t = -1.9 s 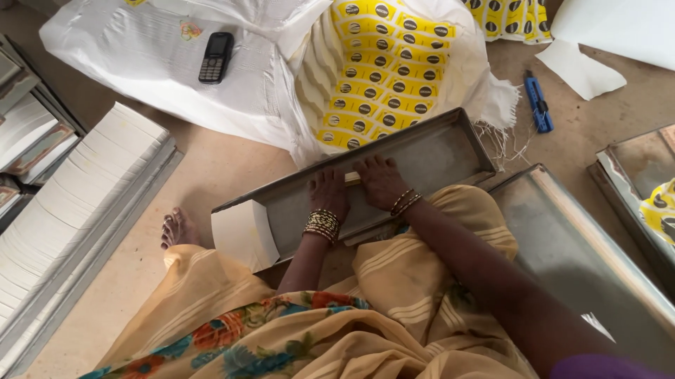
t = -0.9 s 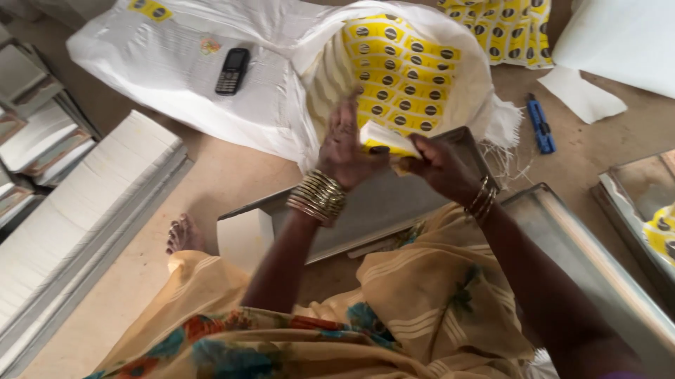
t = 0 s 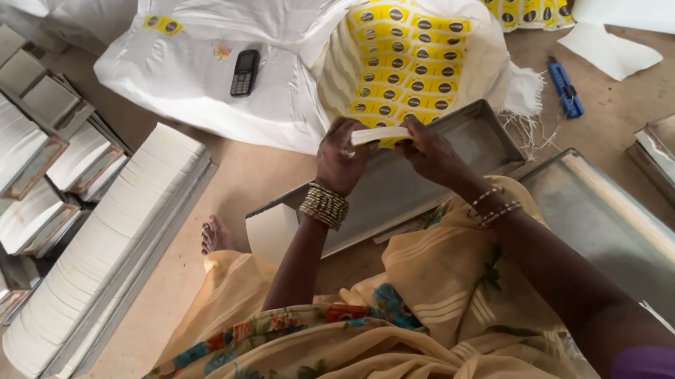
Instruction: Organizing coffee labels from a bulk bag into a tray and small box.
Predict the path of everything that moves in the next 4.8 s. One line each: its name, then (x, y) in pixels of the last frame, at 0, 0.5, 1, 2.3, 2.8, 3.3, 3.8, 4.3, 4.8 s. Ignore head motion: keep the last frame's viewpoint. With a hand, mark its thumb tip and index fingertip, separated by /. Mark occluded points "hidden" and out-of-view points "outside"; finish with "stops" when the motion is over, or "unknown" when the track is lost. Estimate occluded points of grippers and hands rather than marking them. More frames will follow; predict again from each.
small stack of yellow coffee labels: (380, 137) (370, 173) (365, 182) (380, 150) (365, 186) (313, 225) (286, 235) hidden hidden
left hand: (377, 147)/(371, 128) (358, 179)/(356, 169) (352, 197)/(347, 184) (375, 162)/(344, 128) (357, 184)/(354, 167) (253, 195)/(239, 185) (276, 220)/(270, 199) (276, 220)/(271, 200) (261, 114)/(253, 118)
right hand: (395, 149)/(397, 132) (385, 179)/(384, 163) (380, 184)/(374, 168) (395, 163)/(393, 152) (369, 191)/(368, 177) (309, 227)/(316, 215) (275, 251)/(290, 223) (282, 252)/(289, 225) (312, 127)/(317, 128)

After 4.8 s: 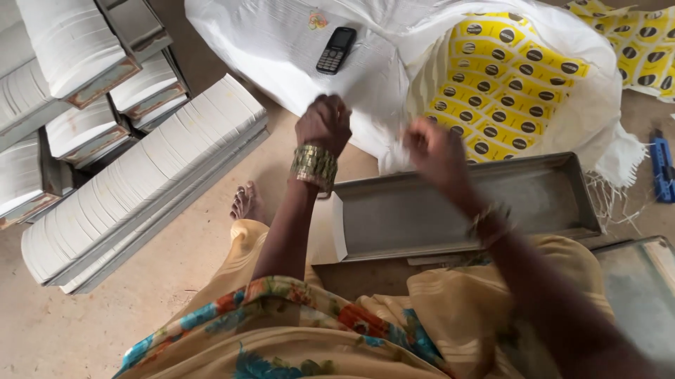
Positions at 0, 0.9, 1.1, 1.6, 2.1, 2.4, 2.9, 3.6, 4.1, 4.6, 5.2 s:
blue utility knife: (661, 168) (661, 168) (661, 168) (661, 168) (672, 170) outside (434, 59) (456, 88) (404, 43) (416, 44) (477, 131)
white woven sack of labels: (395, 79) (395, 79) (395, 79) (395, 79) (381, 73) (377, 66) (375, 63) (371, 64) (366, 57) (362, 48) (369, 54)
left hand: (349, 108)/(338, 110) (320, 38)/(307, 20) (362, 40)/(341, 25) (415, 70)/(363, 37) (401, 65)/(382, 71) (406, 88)/(377, 71) (411, 91)/(368, 49) (377, 52)/(371, 61) (371, 53)/(364, 62) (368, 50)/(362, 59) (389, 76)/(358, 54)
right hand: (401, 136)/(405, 138) (350, 21)/(352, 6) (368, 14)/(364, 10) (576, 163)/(571, 160) (645, 186)/outside outside (418, 62)/(416, 69) (455, 85)/(446, 94) (403, 54)/(410, 66) (417, 58)/(427, 71) (478, 129)/(466, 142)

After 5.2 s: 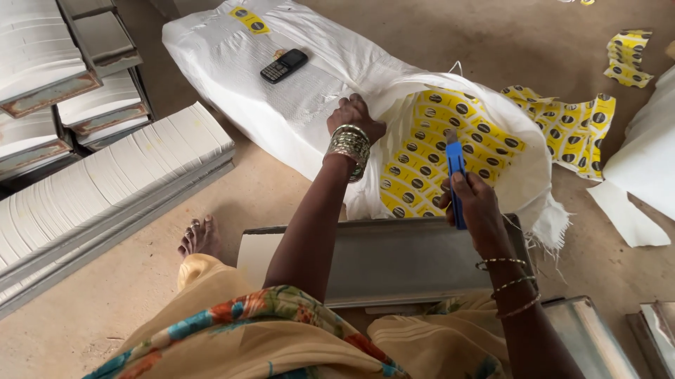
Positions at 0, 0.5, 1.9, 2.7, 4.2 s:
blue utility knife: (456, 177) (432, 141) (376, 91) (380, 112) (401, 8)
white woven sack of labels: (356, 105) (357, 101) (339, 94) (340, 100) (345, 87)
left hand: (382, 124)/(356, 102) (369, 108)/(358, 112) (356, 88)/(351, 100) (328, 96)/(331, 103) (378, 123)/(364, 96)
right hand: (458, 174)/(446, 185) (431, 137)/(426, 147) (379, 75)/(379, 92) (381, 104)/(383, 113) (406, 30)/(418, 23)

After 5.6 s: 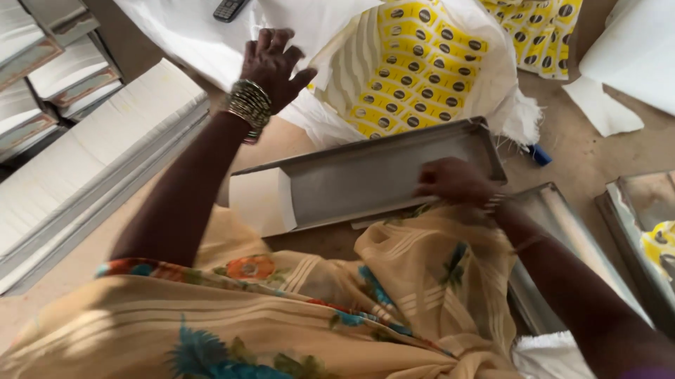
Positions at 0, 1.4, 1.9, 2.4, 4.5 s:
white woven sack of labels: (311, 58) (341, 36) (341, 33) (329, 20) (335, 19)
right hand: (416, 195)/(425, 183) outside (378, 31)/(392, 32) outside (381, 89)/(384, 82)

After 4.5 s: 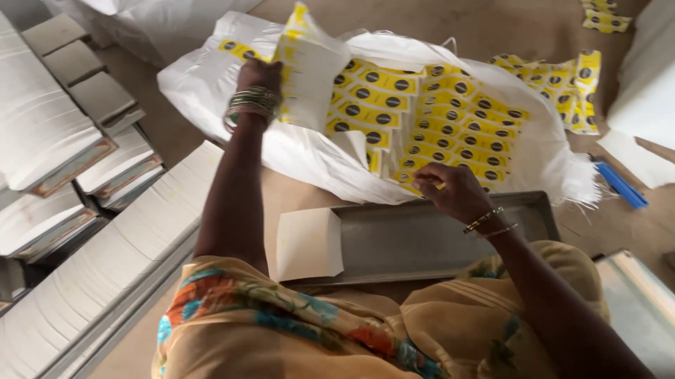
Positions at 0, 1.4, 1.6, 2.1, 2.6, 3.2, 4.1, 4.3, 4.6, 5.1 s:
small stack of yellow coffee labels: hidden hidden hidden hidden hidden (332, 129) (326, 142) (330, 150) (331, 116) (331, 150)
sheet of yellow labels with white back: (309, 72) (256, 98) (248, 105) (249, 108) (249, 109) (238, 105) (246, 106) (247, 105) (246, 98) (251, 99)
left hand: (276, 59)/(275, 70) (348, 174)/(340, 124) (341, 170)/(338, 116) (349, 169)/(333, 123) (346, 166)/(330, 120) (346, 169)/(323, 113) (325, 167)/(299, 109) (325, 169)/(299, 111) (325, 169)/(300, 109) (330, 169)/(302, 113)
right hand: (416, 182)/(416, 173) (360, 172)/(352, 149) (358, 180)/(348, 148) (364, 170)/(351, 143) (354, 160)/(339, 140) (353, 127)/(342, 121) (347, 140)/(341, 137) (347, 150)/(338, 134) (349, 121)/(334, 115) (356, 147)/(348, 136)

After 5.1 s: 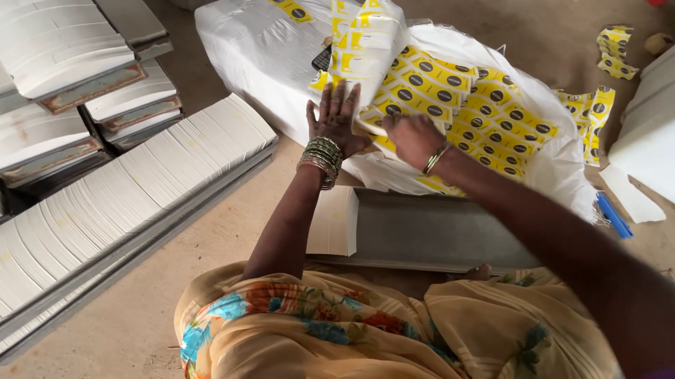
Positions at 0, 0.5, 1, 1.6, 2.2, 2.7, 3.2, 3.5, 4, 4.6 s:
small stack of yellow coffee labels: (376, 128) (374, 100) (378, 130) (457, 127) (429, 211) (422, 227) (410, 228) (413, 228) (405, 233) (412, 225)
sheet of yellow labels with white back: (363, 47) (360, 48) (372, 47) (372, 58) (419, 118) stops
left hand: (370, 147)/(356, 85) (372, 149)/(355, 84) (371, 149)/(355, 85) (372, 157)/(355, 86) (429, 234)/(421, 229) (415, 225)/(410, 223) (392, 237)/(390, 217) (396, 235)/(395, 222) (393, 239)/(392, 217) (399, 222)/(399, 214)
right hand: (401, 131)/(396, 119) (398, 101)/(388, 90) (404, 135)/(399, 125) (461, 149)/(458, 138) (437, 219)/(429, 209) (440, 231)/(434, 216) (420, 235)/(421, 220) (418, 236)/(424, 213) (423, 244)/(422, 228) (424, 236)/(428, 227)

